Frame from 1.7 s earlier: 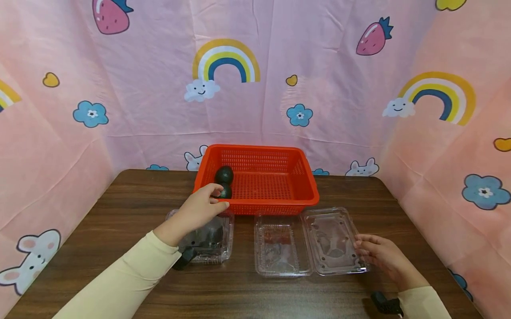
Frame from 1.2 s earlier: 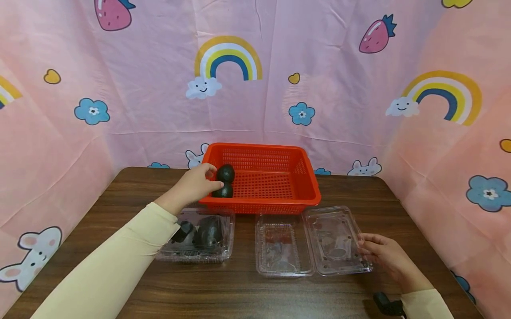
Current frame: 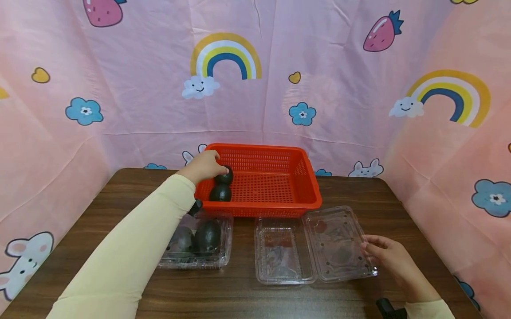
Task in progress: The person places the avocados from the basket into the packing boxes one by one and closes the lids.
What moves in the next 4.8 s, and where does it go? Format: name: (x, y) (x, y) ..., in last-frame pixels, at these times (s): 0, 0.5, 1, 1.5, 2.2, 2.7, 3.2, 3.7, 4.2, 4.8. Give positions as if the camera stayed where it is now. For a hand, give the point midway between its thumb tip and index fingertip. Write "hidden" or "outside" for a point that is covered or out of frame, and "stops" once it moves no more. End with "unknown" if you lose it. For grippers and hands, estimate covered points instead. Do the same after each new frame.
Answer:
dark green avocado: (220, 194) (220, 194) (220, 194) (220, 194) (220, 194) (220, 194) (220, 194) (220, 194) (220, 194) (231, 198)
left hand: (215, 165) (218, 171) (216, 176) (218, 180) (218, 187) (223, 191) (225, 194) (223, 193) (220, 193) (224, 199)

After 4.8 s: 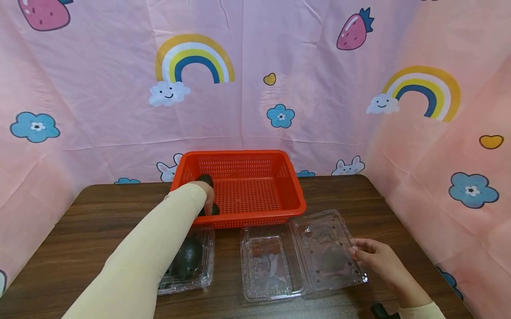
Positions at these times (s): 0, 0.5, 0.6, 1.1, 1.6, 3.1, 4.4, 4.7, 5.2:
dark green avocado: (210, 210) (211, 210) (211, 210) (208, 208) (203, 199) (202, 189) (241, 219) (247, 226) (257, 236)
left hand: (203, 211) (206, 210) (207, 209) (207, 204) (204, 194) (200, 186) (237, 213) (243, 220) (253, 230)

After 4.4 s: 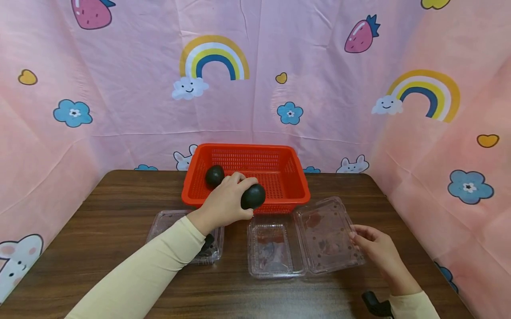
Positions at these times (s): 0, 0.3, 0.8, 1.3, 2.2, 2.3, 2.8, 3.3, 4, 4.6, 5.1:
dark green avocado: (252, 197) (258, 204) (266, 212) (274, 221) (279, 229) (279, 229) (279, 231) (278, 233) (278, 231) stops
left hand: (247, 197) (252, 203) (261, 213) (269, 223) (274, 232) (273, 232) (273, 233) (270, 236) (270, 233) (270, 231) (270, 228)

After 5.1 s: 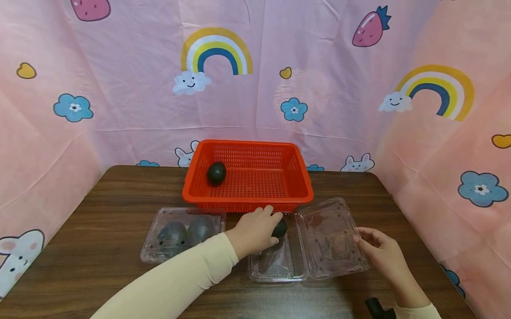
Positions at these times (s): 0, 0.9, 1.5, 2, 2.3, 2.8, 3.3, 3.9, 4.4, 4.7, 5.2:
left hand: (272, 229) (244, 202) (221, 174) (219, 161) (222, 158) (222, 154) (220, 153) (219, 154) (218, 155) (217, 158) (217, 163)

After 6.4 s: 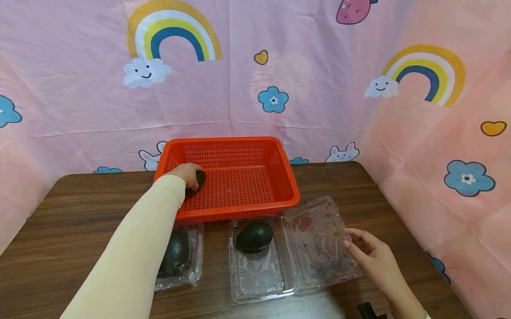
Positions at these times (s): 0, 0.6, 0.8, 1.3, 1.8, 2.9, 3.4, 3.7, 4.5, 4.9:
dark green avocado: (196, 180) (199, 178) (199, 175) (201, 166) (206, 164) (222, 187) (232, 206) (239, 219) (260, 262) (260, 270)
left hand: (192, 178) (194, 178) (194, 175) (197, 165) (201, 164) (216, 190) (227, 211) (232, 225) (252, 266) (252, 275)

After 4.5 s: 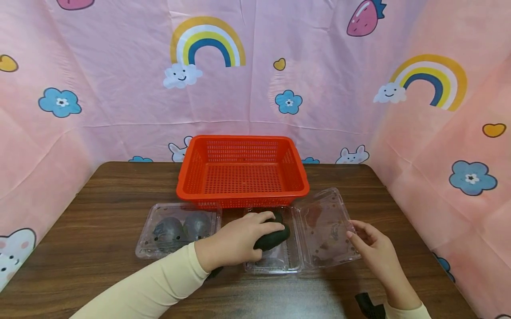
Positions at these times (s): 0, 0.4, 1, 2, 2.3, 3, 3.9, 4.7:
dark green avocado: (271, 237) (271, 246) (271, 251) (270, 252) (271, 251) (268, 249) stops
left hand: (265, 240) (264, 250) (264, 254) (264, 253) (264, 252) (260, 248) (241, 227) (239, 231)

